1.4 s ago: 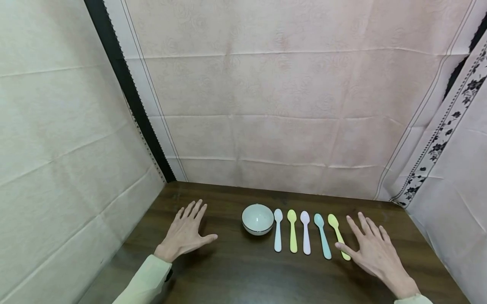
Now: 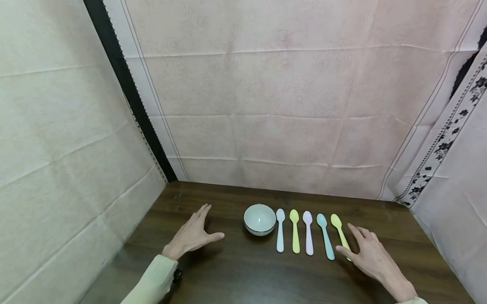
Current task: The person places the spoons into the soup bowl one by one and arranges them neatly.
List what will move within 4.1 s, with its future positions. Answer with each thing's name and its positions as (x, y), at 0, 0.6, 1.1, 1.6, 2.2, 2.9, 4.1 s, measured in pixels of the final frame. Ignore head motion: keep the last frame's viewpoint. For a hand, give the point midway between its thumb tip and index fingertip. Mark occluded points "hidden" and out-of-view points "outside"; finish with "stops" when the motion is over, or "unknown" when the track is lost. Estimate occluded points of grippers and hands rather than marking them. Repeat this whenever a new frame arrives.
left hand: (215, 218) (229, 212) (244, 216) (254, 218) stops
right hand: (341, 235) (343, 241) (342, 245) (342, 246) (342, 248) (342, 250) (346, 237)

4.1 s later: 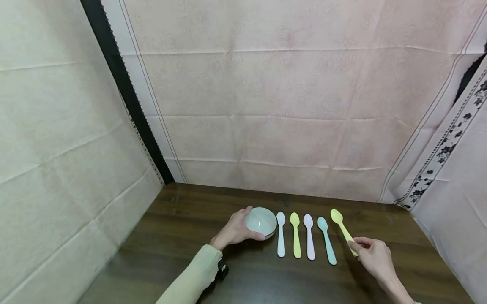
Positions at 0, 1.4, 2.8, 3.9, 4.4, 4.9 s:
yellow plastic spoon: (345, 231) (321, 227) (293, 222) (280, 224) (276, 225) (273, 226)
right hand: (348, 241) (332, 230) (304, 221) (291, 221) (286, 222) (284, 222)

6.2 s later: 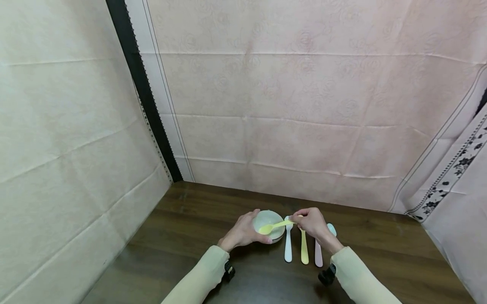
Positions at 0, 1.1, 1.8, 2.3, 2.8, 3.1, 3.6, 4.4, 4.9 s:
right hand: (289, 219) (287, 214) (292, 212) (300, 212) (311, 218) (318, 225) (325, 233) (332, 245) (335, 250)

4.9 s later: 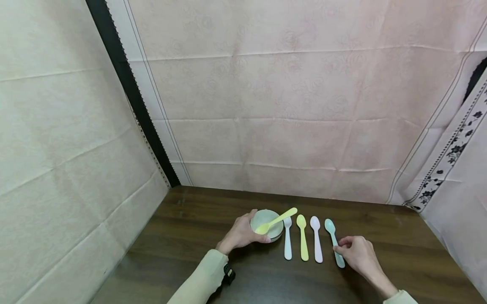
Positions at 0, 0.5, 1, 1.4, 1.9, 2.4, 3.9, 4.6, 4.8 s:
turquoise plastic spoon: (335, 243) (335, 243) (337, 245) (337, 244) (336, 242) (334, 241) (329, 231) (319, 223) (315, 223)
right hand: (334, 246) (336, 253) (335, 256) (336, 257) (333, 255) (334, 254) (336, 243) (329, 236) (325, 234)

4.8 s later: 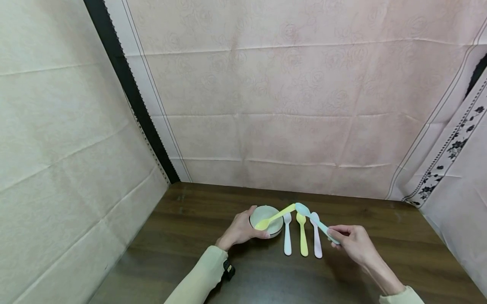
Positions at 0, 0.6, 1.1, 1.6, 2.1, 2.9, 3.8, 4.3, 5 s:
turquoise plastic spoon: (317, 223) (299, 220) (289, 222) (280, 224) (277, 224) (276, 220) stops
right hand: (325, 230) (309, 225) (298, 223) (289, 224) (287, 222) (290, 214) (295, 219) (305, 229) (313, 239)

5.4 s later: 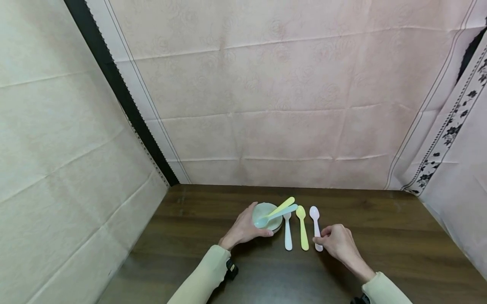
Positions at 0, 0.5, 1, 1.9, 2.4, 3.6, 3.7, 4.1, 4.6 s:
lilac plastic spoon: (317, 228) (317, 228) (317, 227) (316, 227) (315, 227) (319, 226) (319, 225) (322, 220) (323, 215)
right hand: (315, 239) (316, 243) (316, 244) (316, 245) (314, 244) (318, 242) (318, 241) (322, 235) (325, 230)

